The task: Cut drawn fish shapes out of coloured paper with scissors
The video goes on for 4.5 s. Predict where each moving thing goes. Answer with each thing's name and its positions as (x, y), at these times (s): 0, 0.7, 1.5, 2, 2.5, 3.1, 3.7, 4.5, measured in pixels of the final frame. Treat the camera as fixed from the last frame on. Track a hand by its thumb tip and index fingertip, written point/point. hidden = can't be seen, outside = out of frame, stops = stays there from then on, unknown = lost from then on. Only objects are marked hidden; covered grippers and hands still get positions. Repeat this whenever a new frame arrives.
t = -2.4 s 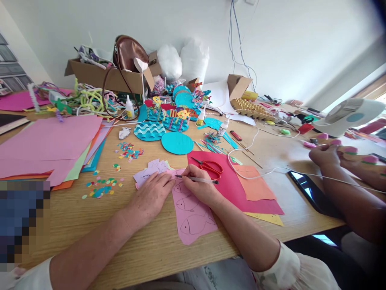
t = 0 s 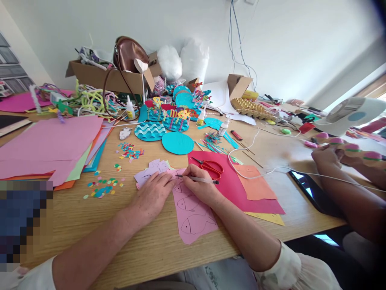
clear pen with black ends: (198, 179) (197, 179) (205, 176) (210, 183) (198, 179) (202, 178) (200, 180) (237, 190)
left hand: (166, 187)/(178, 182) (166, 186)/(177, 182) (167, 186)/(176, 184) (166, 182)/(178, 176) (169, 201)/(170, 181) (169, 180)/(170, 162) (181, 178)/(180, 172) (181, 173)/(182, 174)
right hand: (185, 178)/(184, 179) (185, 178)/(185, 179) (190, 172)/(190, 173) (189, 167)/(185, 170) (194, 178)/(185, 168) (186, 169)/(187, 165) (184, 169)/(183, 162) (224, 175)/(214, 159)

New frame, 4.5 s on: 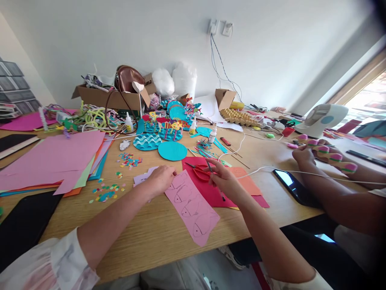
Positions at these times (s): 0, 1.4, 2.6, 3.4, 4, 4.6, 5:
pink paper with drawn fish: (190, 206) (145, 186) (154, 195) (143, 179) (156, 176) (153, 178) (150, 179)
clear pen with black ends: (216, 181) (214, 191) stops
red-handled scissors: (200, 170) (210, 165) (204, 189) (183, 241) (168, 232) (165, 225) (164, 225)
left hand: (176, 177)/(177, 177) (128, 184)/(128, 178) (125, 194)/(128, 185) (147, 191)/(148, 178) (156, 189)/(159, 177) (156, 190)/(158, 179) (156, 190)/(160, 175)
right hand: (212, 175)/(203, 162) (208, 168)/(210, 173) (188, 187)/(196, 188) (178, 235)/(179, 255) (158, 222)/(164, 241) (154, 215)/(162, 234) (154, 219)/(163, 238)

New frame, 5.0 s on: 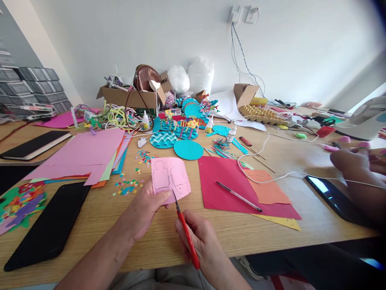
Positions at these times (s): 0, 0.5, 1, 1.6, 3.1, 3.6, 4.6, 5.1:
pink paper with drawn fish: (171, 178) (174, 185) (176, 186) (177, 190) (175, 190) (175, 190) (174, 194) (171, 193)
left hand: (176, 189)/(179, 174) (174, 194)/(177, 183) (176, 196)/(180, 180) (178, 201)/(183, 177) (174, 187)/(175, 178) (172, 189)/(174, 179) (170, 190)/(175, 183) (168, 190)/(172, 183)
right hand: (174, 218)/(183, 239) (174, 216)/(179, 236) (176, 214)/(179, 238) (178, 214)/(179, 237) (173, 213)/(174, 236) (175, 214)/(176, 237) (177, 218)/(177, 242) (175, 218)/(176, 242)

